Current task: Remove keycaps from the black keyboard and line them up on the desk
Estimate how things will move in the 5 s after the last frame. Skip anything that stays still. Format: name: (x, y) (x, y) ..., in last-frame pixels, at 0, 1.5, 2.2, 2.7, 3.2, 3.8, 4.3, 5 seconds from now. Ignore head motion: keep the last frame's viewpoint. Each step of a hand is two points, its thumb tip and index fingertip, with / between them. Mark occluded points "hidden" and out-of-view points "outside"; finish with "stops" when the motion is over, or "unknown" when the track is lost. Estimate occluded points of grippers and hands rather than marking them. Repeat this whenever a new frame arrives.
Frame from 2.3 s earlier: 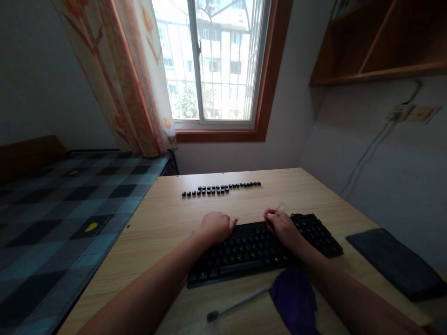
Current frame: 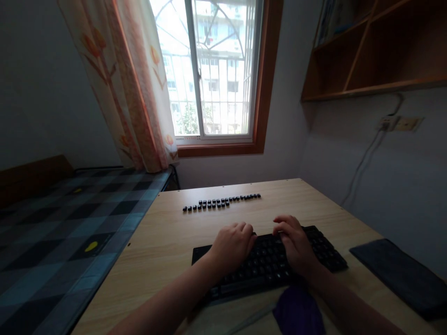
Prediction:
wire keycap puller: (281, 233) hidden hidden (275, 187) (257, 191) (273, 221) (279, 225) (277, 228)
black keycap: (254, 234) (233, 206) (231, 204) stops
left hand: (255, 237)/(250, 240) (240, 236)/(234, 243) (240, 236)/(234, 243) (242, 232)/(234, 240) stops
right hand: (282, 233)/(276, 239) (234, 209)/(232, 208) (233, 199)/(233, 200) (274, 170)/(264, 182) (254, 179)/(253, 194) (268, 219)/(267, 228) (273, 226)/(274, 234) (278, 220)/(278, 226)

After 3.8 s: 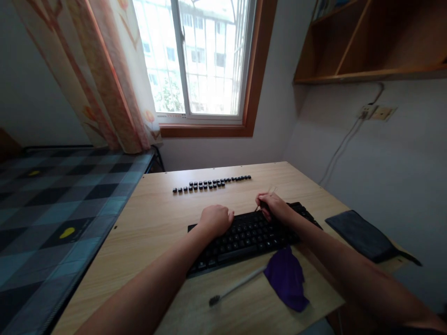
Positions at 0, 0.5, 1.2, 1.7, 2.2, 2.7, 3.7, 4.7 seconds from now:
wire keycap puller: (264, 199) (269, 203) (267, 205) (259, 169) (256, 172) (246, 181) (246, 182) hidden
black keycap: hidden hidden (259, 212) (252, 168) (249, 172) (239, 186) (237, 193) (236, 194)
left hand: (233, 212)/(225, 220) (233, 212)/(225, 220) (233, 211)/(225, 219) (235, 207)/(226, 212) (232, 190)/(229, 177) (233, 189)/(232, 176) (237, 196)/(234, 192) (232, 209)/(227, 206)
right hand: (259, 197)/(258, 205) (263, 203)/(264, 211) (268, 198)/(268, 203) (257, 169)/(262, 169) (254, 173)/(261, 173) (242, 178)/(248, 178) (241, 179)/(245, 182) (236, 195)/(235, 192)

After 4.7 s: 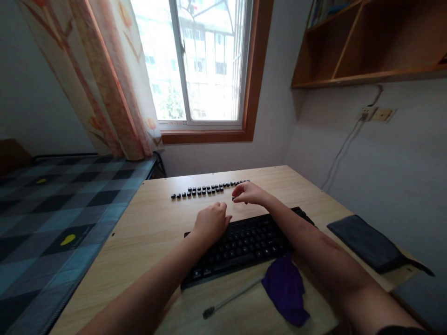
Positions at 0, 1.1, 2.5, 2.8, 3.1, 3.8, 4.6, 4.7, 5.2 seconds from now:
wire keycap puller: hidden hidden (290, 167) (290, 167) (292, 165) (295, 160) (281, 163) (282, 171) (283, 181)
black keycap: (233, 199) (227, 188) stops
left hand: (229, 215)/(225, 212) (231, 219)/(225, 221) (235, 216)/(224, 225) stops
right hand: (234, 201)/(233, 198) (228, 190)/(226, 189) (292, 162)/(297, 159) (292, 162)/(298, 160) (294, 162)/(301, 159) (294, 157)/(294, 152) (282, 161)/(280, 162) (282, 167)/(281, 168) (283, 177)/(284, 180)

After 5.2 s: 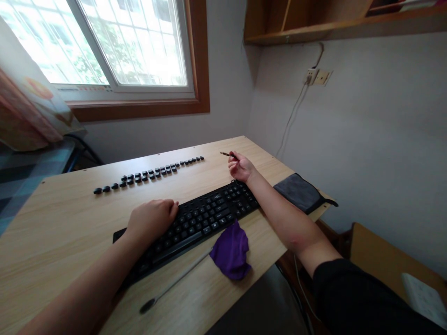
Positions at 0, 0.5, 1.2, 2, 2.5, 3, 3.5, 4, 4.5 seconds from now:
wire keycap puller: (231, 155) (215, 167) (213, 183) (218, 183) (207, 202) (214, 192) (205, 199) hidden hidden
black keycap: hidden hidden hidden (205, 199) (187, 209) (185, 205) (182, 206) (184, 184) (176, 173)
left hand: (178, 204)/(170, 216) (175, 204)/(170, 214) (175, 204)/(170, 215) (175, 205)/(169, 216) (192, 211)/(185, 210) (189, 208)/(183, 210) (188, 208)/(185, 209) (179, 201)/(178, 210) (184, 206)/(183, 216)
right hand: (231, 152)/(232, 154) (211, 166)/(210, 167) (205, 190)/(211, 195) (210, 186)/(213, 192) (202, 206)/(200, 208) (211, 191)/(209, 201) (195, 210)/(187, 209) (189, 185)/(185, 184) (182, 175)/(178, 174)

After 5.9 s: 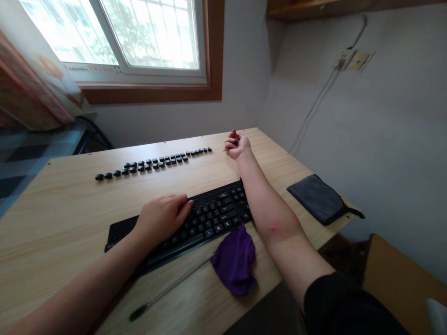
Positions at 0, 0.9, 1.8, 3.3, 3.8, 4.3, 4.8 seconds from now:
wire keycap puller: (234, 143) (234, 146) (233, 115) (234, 183) (232, 179) (234, 188) (233, 191)
right hand: (233, 134)/(233, 131) (233, 139)/(235, 135) (243, 105)/(220, 112) (227, 182)/(228, 194) (224, 180)/(226, 192) (224, 187)/(225, 198) (227, 186)/(227, 197)

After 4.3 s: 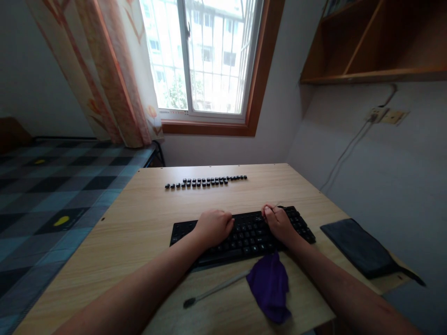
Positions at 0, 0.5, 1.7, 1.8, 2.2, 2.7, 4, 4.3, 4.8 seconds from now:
wire keycap puller: (272, 211) (273, 213) hidden hidden hidden hidden (279, 202) (278, 204) (277, 209)
wide black keycap: hidden (258, 215) (237, 216) (236, 209) (232, 186) (228, 182) stops
left hand: (233, 221)/(227, 226) (237, 220)/(228, 222) (239, 217)/(234, 218) (235, 214)/(229, 214) (230, 216)/(224, 216) stops
right hand: (264, 209)/(263, 219) (269, 208)/(266, 218) (243, 218)/(243, 215) (242, 211)/(243, 209) (236, 189)/(234, 188) (232, 182)/(230, 183) (274, 200)/(274, 208) (274, 200)/(274, 210) (271, 206)/(273, 218)

